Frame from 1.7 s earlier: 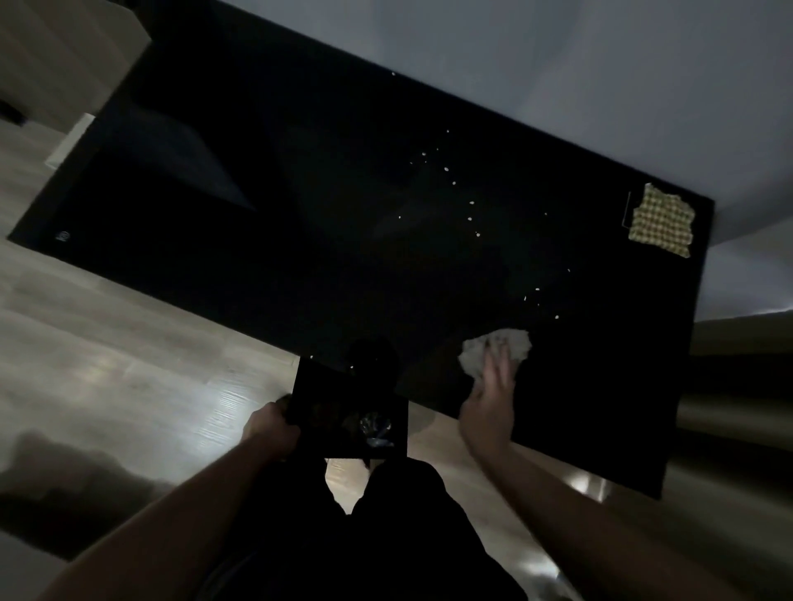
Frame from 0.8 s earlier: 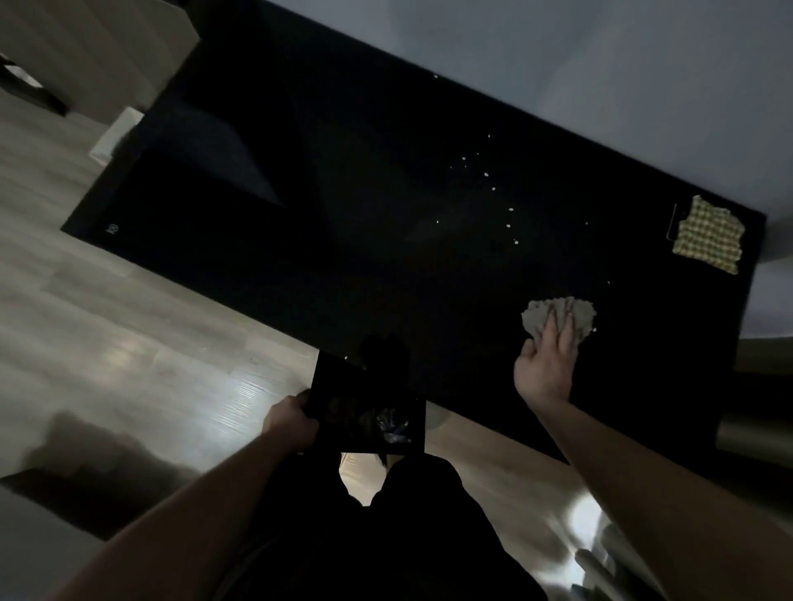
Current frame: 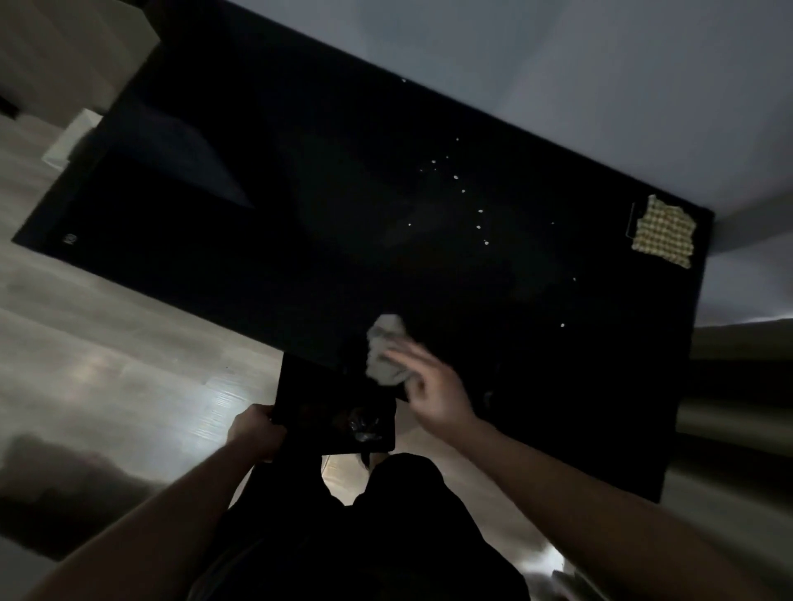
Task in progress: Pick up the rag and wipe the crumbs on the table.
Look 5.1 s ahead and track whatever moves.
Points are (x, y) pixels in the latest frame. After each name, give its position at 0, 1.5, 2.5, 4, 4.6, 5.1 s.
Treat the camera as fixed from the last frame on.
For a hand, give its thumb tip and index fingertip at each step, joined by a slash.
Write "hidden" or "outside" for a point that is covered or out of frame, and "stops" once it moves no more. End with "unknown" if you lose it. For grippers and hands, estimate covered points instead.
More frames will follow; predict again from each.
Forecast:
gray rag: (388, 348) (546, 283) (367, 413) (390, 319) (455, 168) (361, 363)
black square bin: (336, 406) (365, 424) (345, 429) (366, 412) (357, 408) (342, 413)
left hand: (280, 428)/(287, 412) (308, 438)/(309, 423) (305, 438)/(308, 427) (310, 427)/(313, 418) (296, 425)/(297, 418) (304, 419)/(307, 409)
right hand: (415, 379)/(381, 350) (548, 320)/(541, 279) (395, 424)/(366, 404) (412, 343)/(386, 316) (448, 196)/(444, 167) (387, 380)/(354, 374)

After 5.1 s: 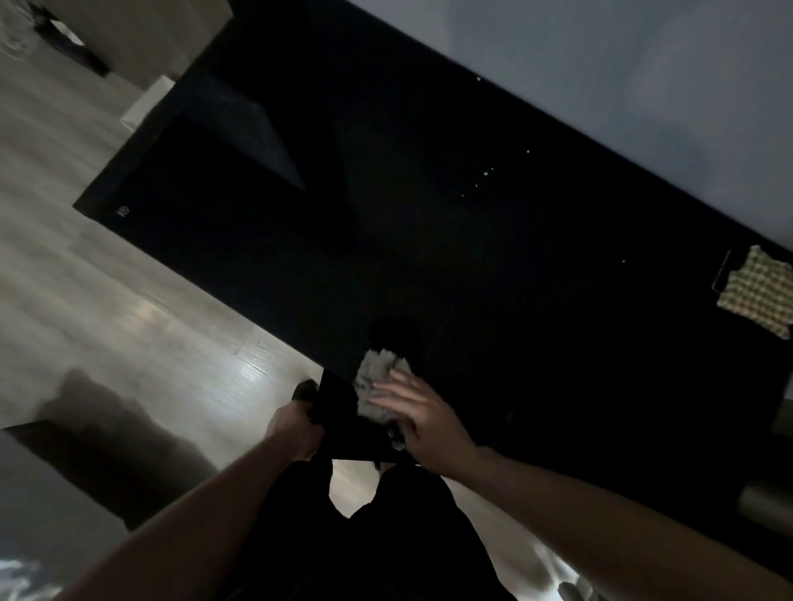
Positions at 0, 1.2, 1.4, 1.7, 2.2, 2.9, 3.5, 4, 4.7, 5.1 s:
gray rag: (380, 384) (428, 234) (380, 330) (357, 404) (634, 249) (380, 403) (531, 224) (427, 275) (573, 329) (491, 365)
black square bin: (354, 427) (361, 410) (360, 415) (347, 439) (368, 430) (353, 435) (356, 422) (352, 411) (362, 433) (376, 445)
left hand: (315, 428)/(320, 416) (300, 419)/(306, 410) (301, 424)/(306, 415) (306, 433)/(313, 422) (307, 435)/(313, 423) (316, 431)/(320, 415) (303, 416)/(305, 402) (297, 400)/(302, 392) (308, 427)/(312, 418) (321, 438)/(325, 426)
right hand: (405, 408)/(372, 394) (438, 267)/(416, 238) (394, 359)/(366, 334) (379, 426)/(348, 403) (626, 274)/(631, 242) (395, 431)/(366, 403) (524, 238)/(532, 210) (438, 308)/(419, 271) (570, 358)/(571, 315) (483, 393)/(483, 358)

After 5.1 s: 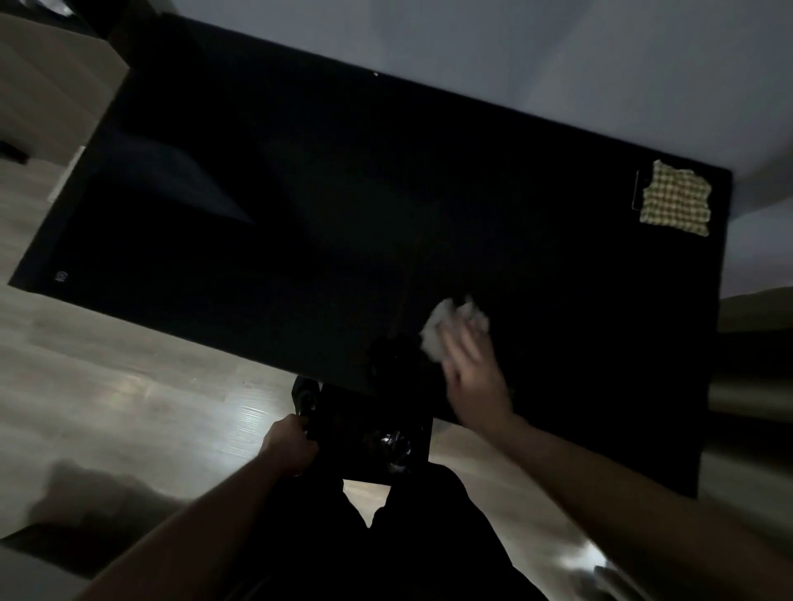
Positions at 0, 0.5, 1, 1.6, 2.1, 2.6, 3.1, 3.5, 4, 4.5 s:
gray rag: (451, 327) (421, 302) (443, 191) (413, 415) (618, 252) (437, 297) (463, 394) (661, 347) (421, 422) (415, 402)
black square bin: (369, 437) (374, 437) (374, 440) (367, 438) (381, 437) (385, 435) (388, 442) (389, 444) (376, 444) (357, 448)
left hand: (313, 444)/(316, 434) (317, 447)/(320, 439) (315, 453)/(317, 445) (326, 454)/(330, 444) (325, 450)/(331, 438) (331, 448)/(336, 436) (336, 452)/(337, 444) (334, 455)/(338, 446) (335, 459)/(339, 448) (296, 481)/(305, 463)
right hand: (451, 355)/(442, 322) (446, 325)/(422, 295) (440, 218)/(434, 186) (432, 442)/(401, 412) (605, 271)/(617, 236) (447, 332)/(423, 301) (487, 419)/(470, 386) (648, 371)/(664, 344) (432, 457)/(413, 419) (433, 427)/(419, 392)

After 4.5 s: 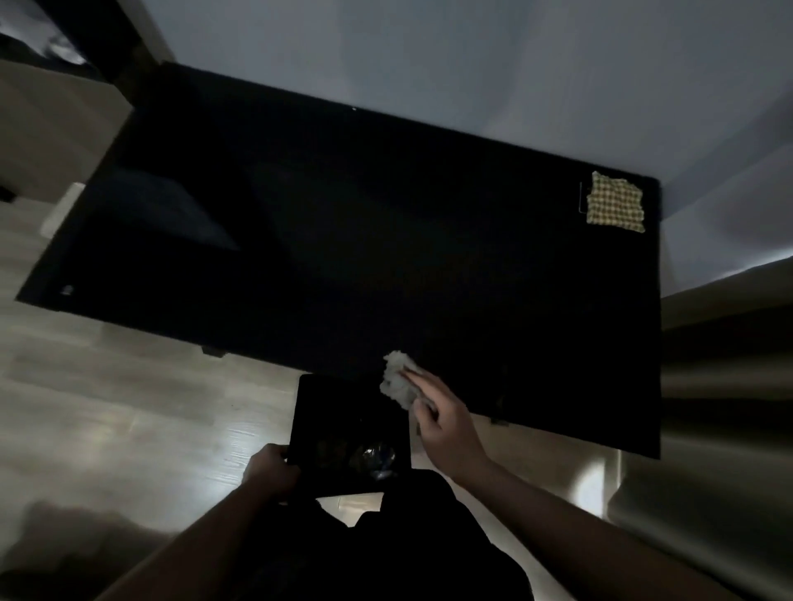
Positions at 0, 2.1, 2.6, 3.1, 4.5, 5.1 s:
gray rag: (401, 379) (107, 171) (294, 106) (344, 106) (69, 163) (154, 223)
black square bin: (351, 437) hidden hidden (56, 174) (96, 210) (153, 253)
right hand: (419, 400)/(404, 370) (114, 178)/(115, 153) (287, 119)/(305, 106) (319, 114)/(346, 111) (73, 171)/(74, 157) (144, 226)/(159, 227)

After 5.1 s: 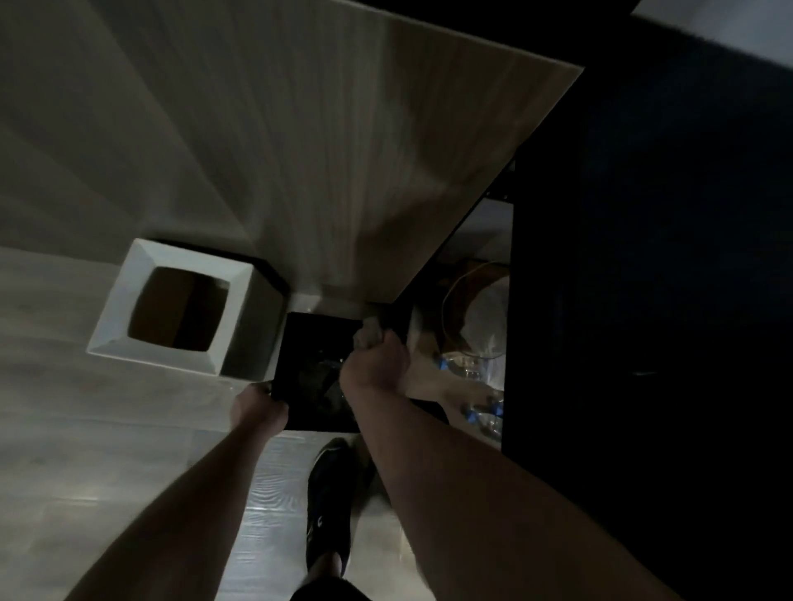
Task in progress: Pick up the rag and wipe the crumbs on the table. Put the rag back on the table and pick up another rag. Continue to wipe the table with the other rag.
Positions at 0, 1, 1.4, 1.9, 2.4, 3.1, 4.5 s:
gray rag: (369, 335) (759, 475) (739, 526) outside hidden outside outside
left hand: (278, 402)/(283, 393) (538, 492)/(595, 444) outside/(725, 454) outside unknown
right hand: (361, 347)/(370, 338) outside outside unknown

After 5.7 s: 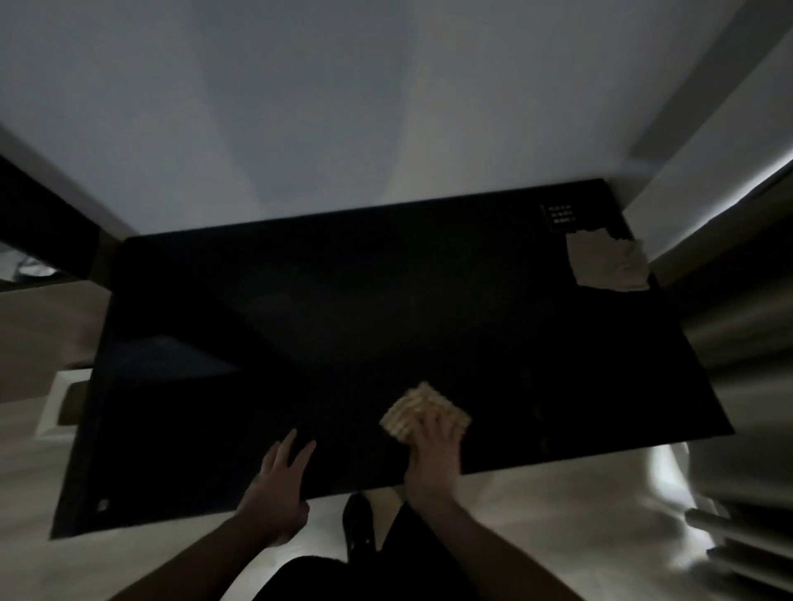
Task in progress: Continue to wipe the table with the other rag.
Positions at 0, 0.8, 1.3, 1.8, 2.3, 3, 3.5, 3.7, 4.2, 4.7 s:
yellow checkered rag: (425, 415) (511, 398) (250, 466) (428, 404) (185, 455) (319, 379) (196, 385) (321, 325) (148, 389) (297, 292)
left hand: (306, 500)/(311, 433) (242, 483)/(248, 443) (112, 442)/(96, 416) (104, 438)/(74, 410) (104, 437)/(75, 409) (105, 436)/(73, 408) (98, 436)/(68, 407) (101, 436)/(69, 408) stops
right hand: (401, 465)/(399, 428) (477, 409)/(504, 386) (237, 493)/(238, 449) (417, 431)/(435, 404) (184, 489)/(176, 444) (302, 406)/(317, 375) (214, 403)/(208, 372) (319, 347)/(329, 321) (154, 418)/(140, 382) (290, 308)/(303, 284)

